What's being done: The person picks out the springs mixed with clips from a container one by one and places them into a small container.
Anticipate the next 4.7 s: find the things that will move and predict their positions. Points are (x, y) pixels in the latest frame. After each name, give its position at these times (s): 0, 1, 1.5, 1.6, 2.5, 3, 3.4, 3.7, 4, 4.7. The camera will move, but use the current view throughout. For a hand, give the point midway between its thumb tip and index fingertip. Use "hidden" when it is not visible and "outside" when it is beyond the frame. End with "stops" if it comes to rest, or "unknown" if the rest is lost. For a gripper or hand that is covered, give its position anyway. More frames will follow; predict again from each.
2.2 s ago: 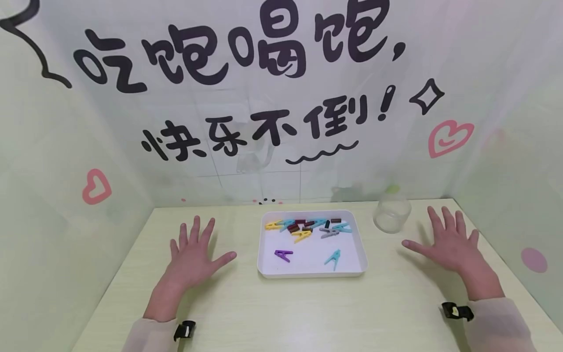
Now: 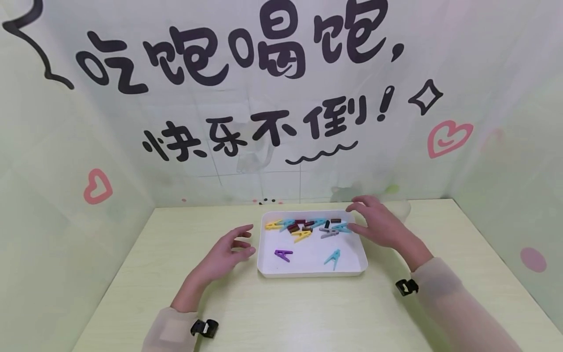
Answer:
dark brown spring: (335, 220) (335, 220) (334, 222) (334, 222) (332, 223) (335, 211) (340, 206) (347, 202) (361, 196) (387, 196)
right hand: (340, 219) (327, 223) (327, 223) (326, 224) (323, 226) (327, 215) (332, 209) (340, 206) (354, 201) (377, 201)

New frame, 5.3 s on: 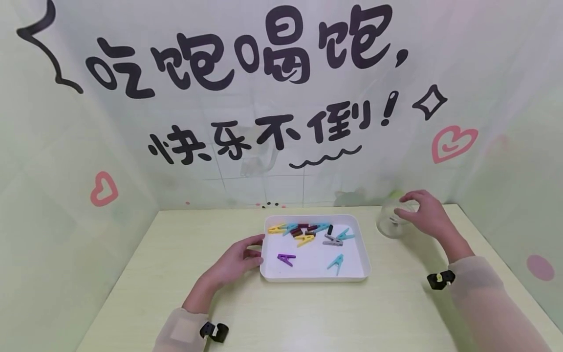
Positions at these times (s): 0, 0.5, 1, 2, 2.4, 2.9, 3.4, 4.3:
right hand: (389, 206) (380, 198) (364, 199) (335, 218) (328, 224) (324, 230) (324, 232) (330, 226)

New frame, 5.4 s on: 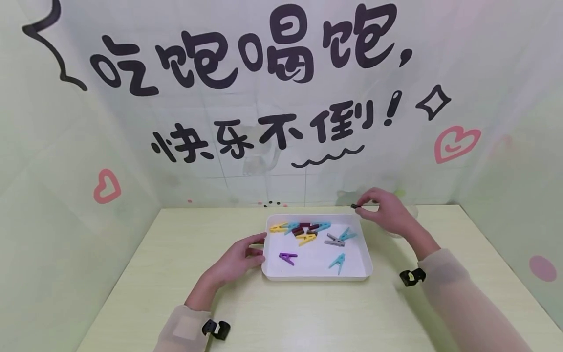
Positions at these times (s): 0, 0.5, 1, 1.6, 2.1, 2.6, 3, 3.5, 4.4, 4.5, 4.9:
black spring: (355, 206) (372, 200) (388, 200) (398, 205) (396, 221) hidden hidden hidden hidden hidden hidden
right hand: (349, 209) (367, 204) (383, 204) (392, 209) (392, 200) (368, 201) (346, 206) (329, 211) (302, 223) (301, 226) (302, 228)

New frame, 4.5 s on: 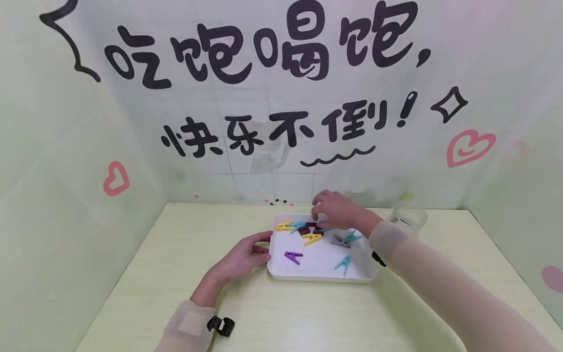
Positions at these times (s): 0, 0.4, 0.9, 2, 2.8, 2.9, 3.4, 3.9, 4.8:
dark red spring: (318, 233) (318, 233) (317, 232) (326, 217) (345, 200) (348, 198) (369, 194) (396, 196) hidden
right hand: (308, 225) (309, 228) (310, 230) (318, 222) (339, 204) (342, 202) (363, 198) (389, 200) (402, 202)

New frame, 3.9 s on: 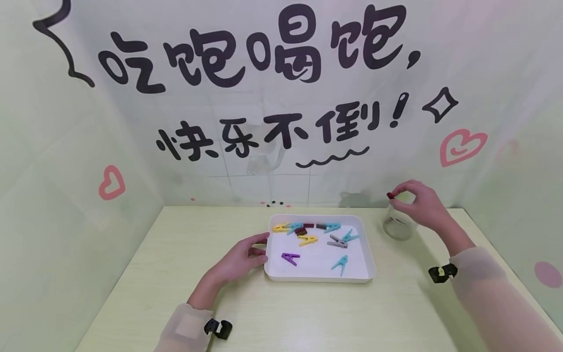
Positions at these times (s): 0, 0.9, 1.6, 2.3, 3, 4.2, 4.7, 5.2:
dark brown spring: (320, 226) (320, 226) (320, 226) (320, 226) (320, 226) (326, 223) (331, 217) (342, 211)
right hand: (384, 199) (397, 202) (350, 205) (324, 220) (314, 233) (320, 228) (324, 221) (334, 214)

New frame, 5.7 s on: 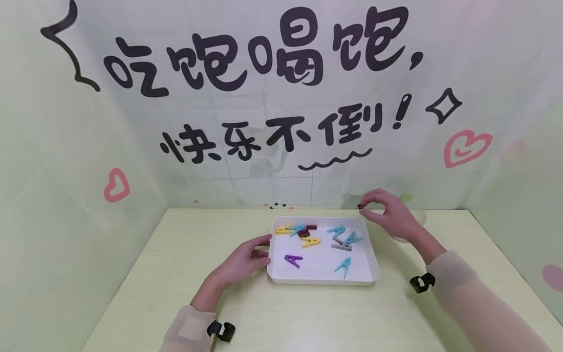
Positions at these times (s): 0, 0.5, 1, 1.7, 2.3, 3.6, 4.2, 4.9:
dark brown spring: (361, 206) (384, 202) (405, 205) hidden hidden hidden hidden hidden
right hand: (352, 209) (375, 205) (397, 209) (399, 207) (380, 202) (323, 213) (305, 226) (304, 234)

